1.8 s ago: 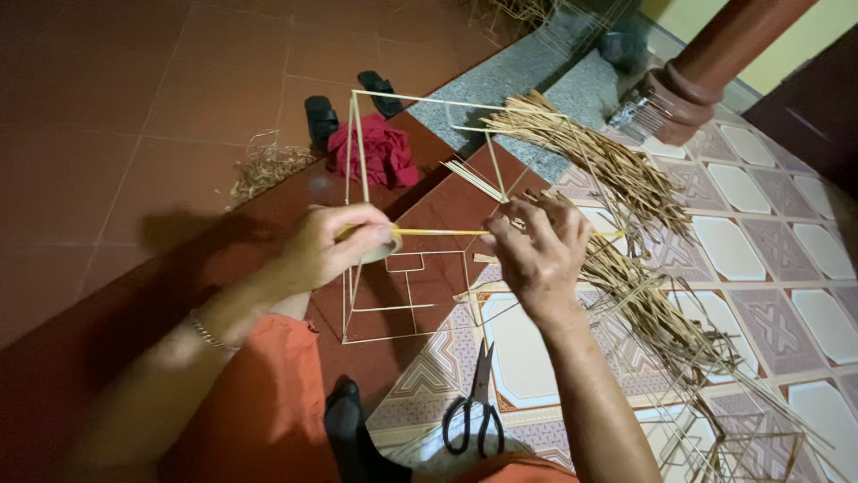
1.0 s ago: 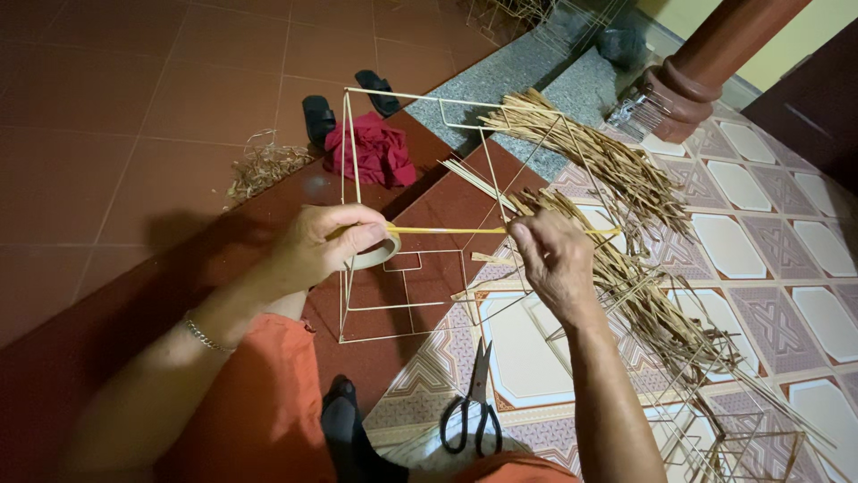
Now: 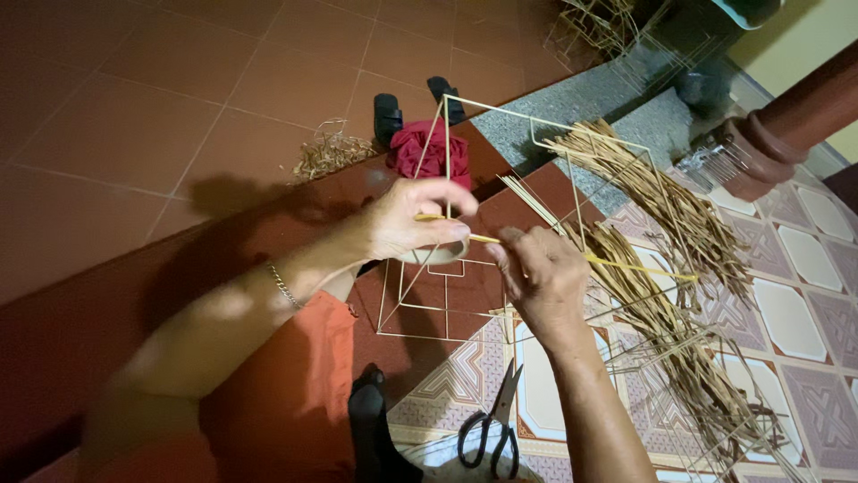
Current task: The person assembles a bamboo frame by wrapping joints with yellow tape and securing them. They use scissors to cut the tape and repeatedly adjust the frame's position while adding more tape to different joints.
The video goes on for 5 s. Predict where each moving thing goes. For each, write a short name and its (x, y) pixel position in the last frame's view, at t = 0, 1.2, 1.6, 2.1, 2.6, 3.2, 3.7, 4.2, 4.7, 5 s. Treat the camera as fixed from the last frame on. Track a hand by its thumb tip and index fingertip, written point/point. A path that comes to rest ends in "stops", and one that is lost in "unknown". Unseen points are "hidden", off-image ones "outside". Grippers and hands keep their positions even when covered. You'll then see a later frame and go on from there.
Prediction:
box-shaped bamboo stick frame: (534, 239) (525, 233) (527, 229) (543, 233) (502, 271) (497, 270) (510, 281) (528, 282) stops
roll of yellow tape: (432, 243) (401, 277) (425, 274) (572, 222) (602, 358) (559, 342) (459, 274) (358, 217) (342, 211) (344, 216)
left hand: (457, 227)/(467, 217) (421, 242)/(424, 241) (425, 255)/(422, 249) (517, 246)/(530, 228) (584, 347)/(586, 351) (567, 344)/(562, 349) (462, 253)/(448, 268) (379, 206)/(366, 201) (377, 212)/(354, 195) (376, 213)/(359, 200)
right hand: (489, 248)/(503, 236) (485, 232)/(495, 236) (438, 214)/(469, 225) (692, 191)/(676, 207) (663, 373)/(651, 370) (647, 374)/(634, 367) (659, 379)/(648, 372) (661, 388)/(642, 379) stops

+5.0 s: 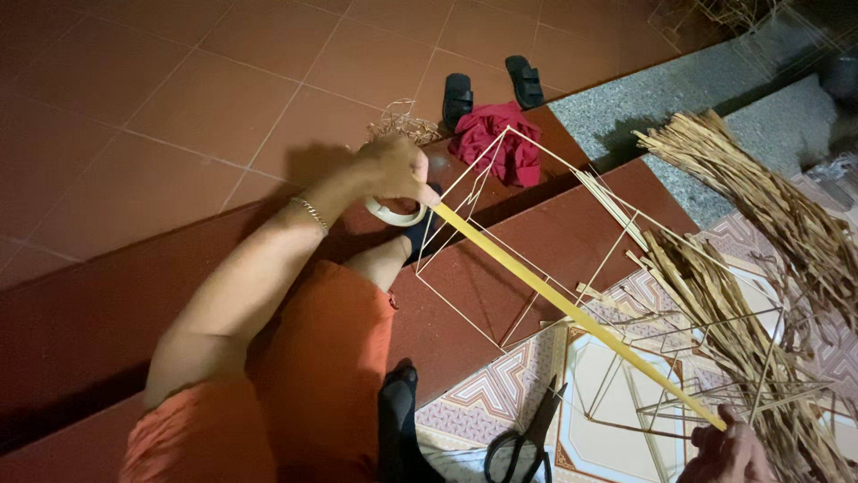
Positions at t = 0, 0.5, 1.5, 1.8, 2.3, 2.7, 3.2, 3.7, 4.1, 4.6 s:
box-shaped bamboo stick frame: (587, 290) (588, 289) (595, 272) (581, 274) (571, 267) (581, 274) (583, 275) (579, 280) (581, 275) (584, 272)
roll of yellow tape: (397, 205) (396, 212) (411, 237) (402, 235) (387, 231) (403, 270) (400, 270) (402, 274) stops
black-handled scissors: (531, 437) (531, 437) (531, 437) (539, 446) outside outside stops
left hand: (430, 205)/(414, 190) (428, 210)/(421, 194) (453, 228)/(444, 228) (443, 224)/(436, 221) (427, 239)/(420, 233) (434, 254)/(434, 253) (430, 252)/(430, 252) stops
right hand: (742, 434)/(720, 423) (745, 430)/(719, 420) (548, 416)/(567, 422) (532, 433)/(563, 425) outside (659, 374)/(674, 368) (624, 340)/(627, 324) (730, 374)/(739, 383) (630, 347)/(656, 324) (581, 319)/(587, 318)

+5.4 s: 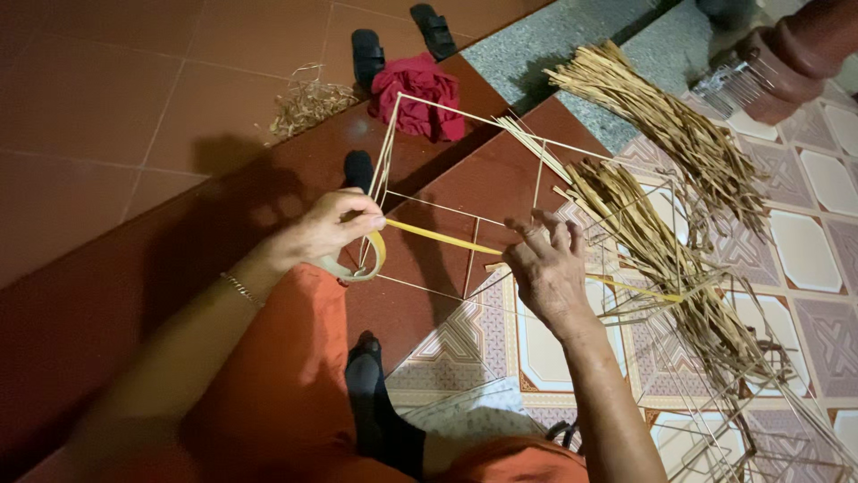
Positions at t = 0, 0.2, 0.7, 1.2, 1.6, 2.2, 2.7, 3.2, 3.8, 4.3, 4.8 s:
box-shaped bamboo stick frame: (523, 225) (520, 223) (509, 226) (512, 222) (514, 216) (522, 218) (507, 215) (502, 206) (533, 224) (541, 230) (517, 208)
roll of yellow tape: (351, 254) (348, 253) (348, 257) (347, 255) (345, 253) (348, 248) (371, 241) (380, 246) (361, 238) (364, 218) (371, 207)
left hand: (380, 224)/(378, 224) (382, 222)/(377, 224) (379, 226)/(375, 225) (378, 220)/(376, 225) (377, 222)/(377, 223) (380, 220)/(376, 219) (398, 213)/(393, 210) (407, 217)/(397, 217) (403, 207)/(394, 214) (400, 203)/(393, 180) (391, 198)/(388, 197)
right hand: (508, 256)/(512, 255) (489, 253)/(489, 252) (419, 238)/(419, 235) (413, 240)/(422, 237) (475, 257)/(478, 255) (476, 245)/(489, 249) (489, 235)/(500, 239) (493, 237)/(501, 248) (487, 226)/(507, 239) (495, 233)/(512, 241) (486, 225)/(493, 223)

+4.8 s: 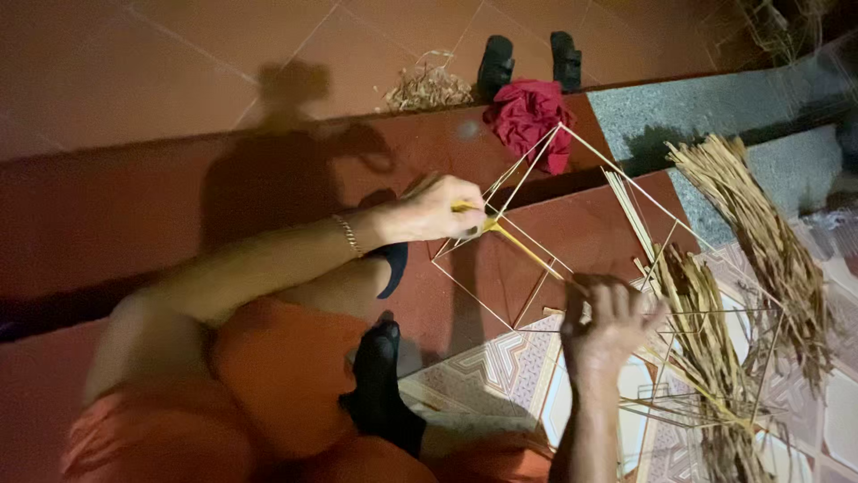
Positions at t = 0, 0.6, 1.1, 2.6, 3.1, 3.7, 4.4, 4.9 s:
box-shaped bamboo stick frame: (610, 282) (621, 286) stops
roll of yellow tape: (456, 219) (458, 219) (463, 225) (471, 226) (474, 227) (472, 229) (473, 231) (464, 232)
left hand: (480, 218)/(477, 216) (481, 219)/(483, 215) (494, 213)/(496, 210) (503, 206)/(509, 189) (513, 215)/(516, 189) (500, 205)/(513, 194) (502, 212)/(512, 196) (515, 183)/(518, 176)
right hand: (569, 285)/(576, 285) (506, 210)/(497, 214) (517, 209)/(507, 216) (520, 215)/(511, 206) (525, 197)/(514, 197) (524, 191)/(514, 198) (536, 181)/(525, 188) (534, 181)/(524, 192)

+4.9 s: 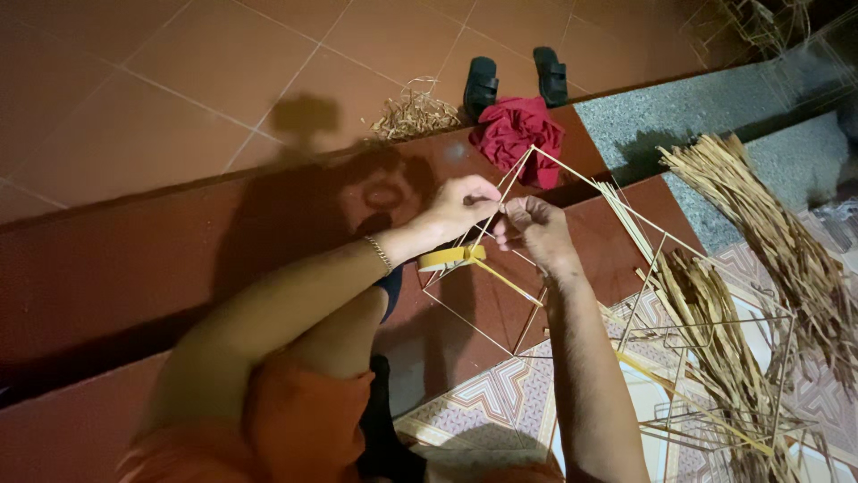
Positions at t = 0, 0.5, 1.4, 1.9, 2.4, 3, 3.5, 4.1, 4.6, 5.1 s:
box-shaped bamboo stick frame: (610, 307) (610, 307) (611, 307) (612, 310) (606, 299) (580, 291) (612, 328) stops
roll of yellow tape: (445, 258) (446, 259) (445, 260) (445, 261) (441, 257) (431, 256) (447, 286) (449, 270) (455, 277) (456, 277)
black-handled scissors: hidden hidden hidden hidden hidden outside outside outside (534, 327) (530, 317)
left hand: (492, 205)/(495, 198) (502, 194)/(499, 197) (491, 202)/(496, 191) (496, 196)/(495, 199) (493, 202)/(492, 205) (470, 194)/(475, 194) (484, 229)/(483, 234) (499, 219)/(502, 218) (506, 227)/(508, 214) (504, 227)/(506, 214)
right hand: (510, 202)/(502, 213) (511, 202)/(503, 211) (504, 207)/(509, 203) (508, 213)/(509, 214) (556, 235)/(557, 230) outside outside (651, 464)/(585, 424) (600, 330)/(507, 313) (594, 318)/(504, 302)

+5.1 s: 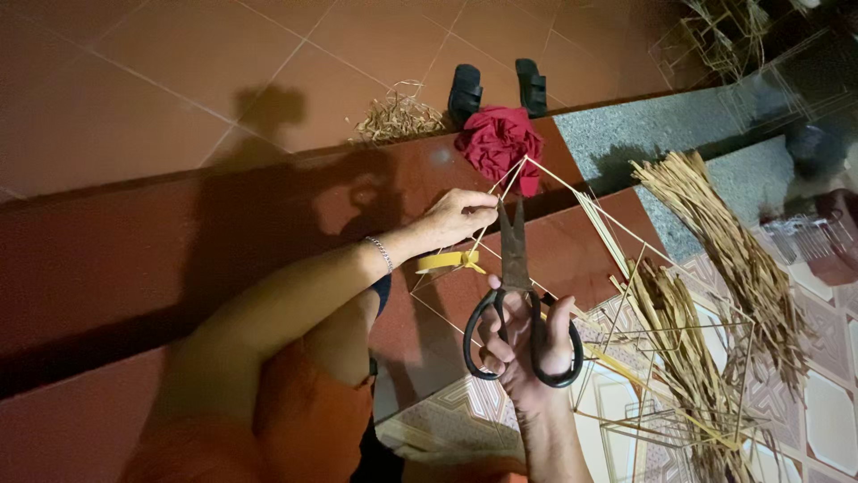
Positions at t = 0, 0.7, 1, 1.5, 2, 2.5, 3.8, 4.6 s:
black-handled scissors: (517, 297) (511, 295) (511, 285) (523, 295) (513, 324) (499, 331) stops
left hand: (492, 215)/(494, 204) (493, 215)/(496, 205) (494, 215)/(496, 202) (499, 176)/(500, 191) (490, 209)/(489, 214) (486, 219)/(488, 228) stops
right hand: (578, 298)/(493, 282) (570, 298)/(485, 278) (567, 288)/(489, 272) (576, 298)/(502, 281) (567, 331)/(490, 307) (555, 343)/(473, 317) (524, 325)/(475, 310) (557, 334)/(474, 313)

